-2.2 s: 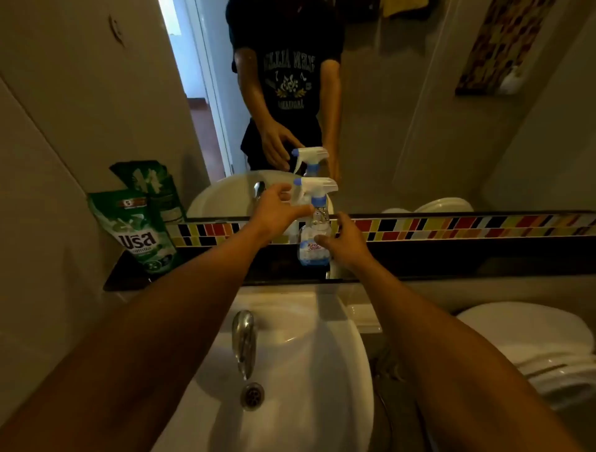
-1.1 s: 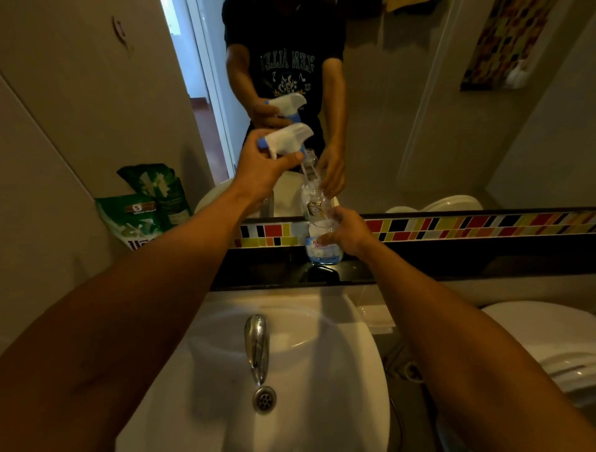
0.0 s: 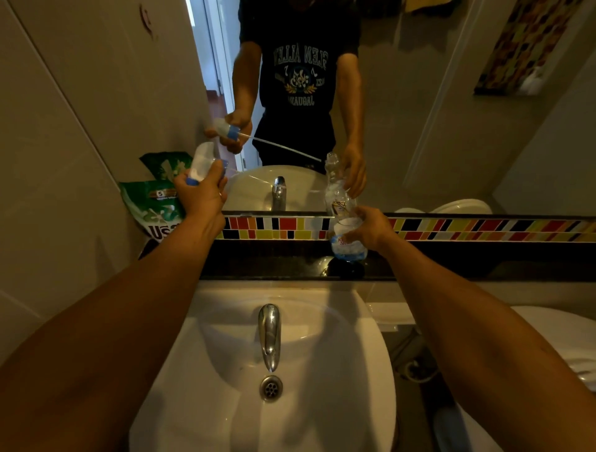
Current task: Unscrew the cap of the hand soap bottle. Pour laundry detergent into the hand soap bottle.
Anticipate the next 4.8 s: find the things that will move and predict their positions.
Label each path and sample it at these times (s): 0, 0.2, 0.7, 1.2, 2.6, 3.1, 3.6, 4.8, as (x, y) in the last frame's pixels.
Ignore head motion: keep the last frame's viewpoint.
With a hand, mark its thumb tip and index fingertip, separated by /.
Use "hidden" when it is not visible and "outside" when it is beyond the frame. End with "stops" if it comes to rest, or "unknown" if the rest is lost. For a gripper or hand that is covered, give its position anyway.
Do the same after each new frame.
white and blue spray cap with tube: (203, 162) (208, 181) (227, 225) (232, 242) (231, 259) stops
green laundry detergent pouch: (155, 211) (155, 211) (155, 211) (155, 211) (155, 211) (155, 211) (162, 221) (222, 218)
left hand: (218, 161)/(197, 166) (212, 182)/(199, 188) (227, 236)/(229, 232) (227, 249)/(225, 252) (207, 240)/(203, 228) (134, 227)/(133, 213) (122, 197)/(124, 190) (190, 171)/(196, 169)
right hand: (345, 240)/(351, 215) (345, 237)/(350, 214) (341, 239)/(345, 219) (343, 237)/(348, 216) (274, 240)/(282, 223) (196, 225)/(210, 202) (190, 208)/(187, 206) (260, 210)/(257, 215)

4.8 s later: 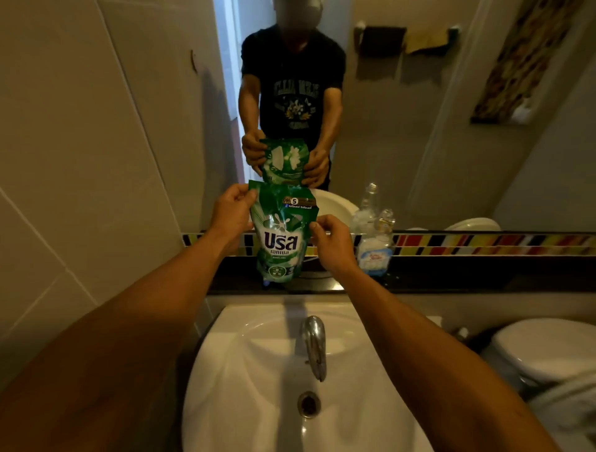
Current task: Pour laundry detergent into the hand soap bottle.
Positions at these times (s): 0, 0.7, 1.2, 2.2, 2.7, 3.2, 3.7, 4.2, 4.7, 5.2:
green laundry detergent pouch: (281, 233) (361, 242) (360, 235) (354, 232) (353, 230) (353, 227) (350, 225) (350, 225) (351, 221) (353, 217)
left hand: (255, 191)/(258, 190) (336, 196)/(336, 194) (341, 185)/(345, 184) (341, 179)/(344, 178) (345, 177)/(346, 177) (351, 174)/(352, 172) (352, 172)/(350, 170) (355, 171)/(354, 168) (359, 166)/(360, 166) (363, 163)/(366, 163)
right hand: (314, 225)/(311, 230) (394, 235)/(387, 239) (389, 227)/(381, 230) (368, 244)/(362, 238) (366, 245)/(360, 240) (364, 242)/(357, 237) (360, 241)/(351, 236) (359, 243)/(349, 240) (356, 239)/(349, 234) (357, 238)/(349, 233)

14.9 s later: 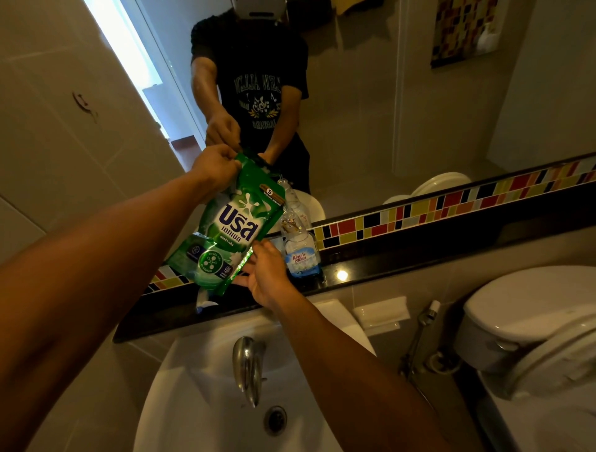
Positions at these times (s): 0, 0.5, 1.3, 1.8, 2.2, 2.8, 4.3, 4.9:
green laundry detergent pouch: (233, 225) (231, 225) (232, 223) (232, 223) (231, 223) (230, 223) (241, 235) (224, 243)
left hand: (239, 161)/(240, 161) (238, 160)/(240, 160) (240, 158)/(241, 158) (239, 158)/(240, 158) (239, 158)/(241, 159) (238, 156)/(240, 156) (217, 180)/(221, 179) (185, 206)/(189, 202)
right hand: (247, 242)/(241, 238) (246, 241)/(240, 237) (247, 241)/(240, 235) (247, 243)/(239, 238) (246, 242)/(239, 238) (244, 242)/(236, 235) (264, 244)/(263, 245) (263, 236)/(262, 244)

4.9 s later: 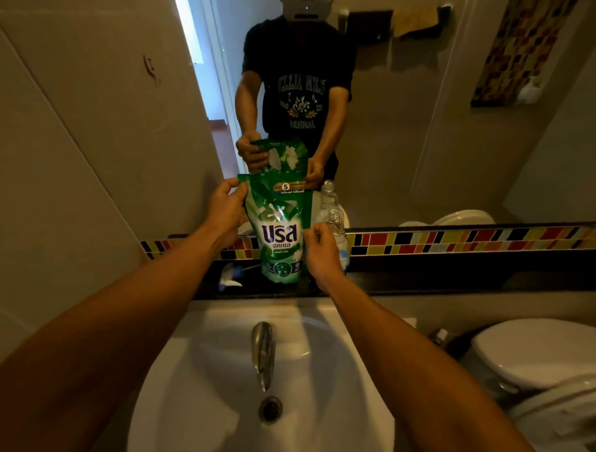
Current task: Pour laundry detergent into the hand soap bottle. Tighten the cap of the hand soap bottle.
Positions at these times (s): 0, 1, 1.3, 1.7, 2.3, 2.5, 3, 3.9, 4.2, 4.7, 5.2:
white and blue spray cap with tube: (230, 277) (230, 277) (230, 277) (230, 277) (230, 277) (230, 277) (229, 270) (222, 187) (243, 96) (288, 100) (315, 148)
clear soap bottle with blue label: (338, 243) (338, 243) (338, 243) (338, 243) (338, 243) (338, 243) (332, 249) (324, 254) stops
green laundry detergent pouch: (278, 228) (150, 248) (152, 248) (158, 249) (154, 243) stops
left hand: (246, 186)/(251, 183) (115, 216)/(118, 212) (119, 223)/(122, 218) (127, 226)/(130, 223) (173, 248)/(171, 248) (221, 259)/(219, 257) (233, 274)/(220, 273) (228, 191)/(221, 178) (246, 107)/(235, 96) (286, 110)/(276, 93) (313, 156)/(308, 139)
right hand: (309, 230)/(307, 237) (193, 250)/(188, 253) (194, 252)/(191, 254) (197, 253)/(194, 256) (247, 263)/(247, 259) (289, 267)/(297, 264) (323, 259)/(349, 237) (317, 259)/(329, 243) stops

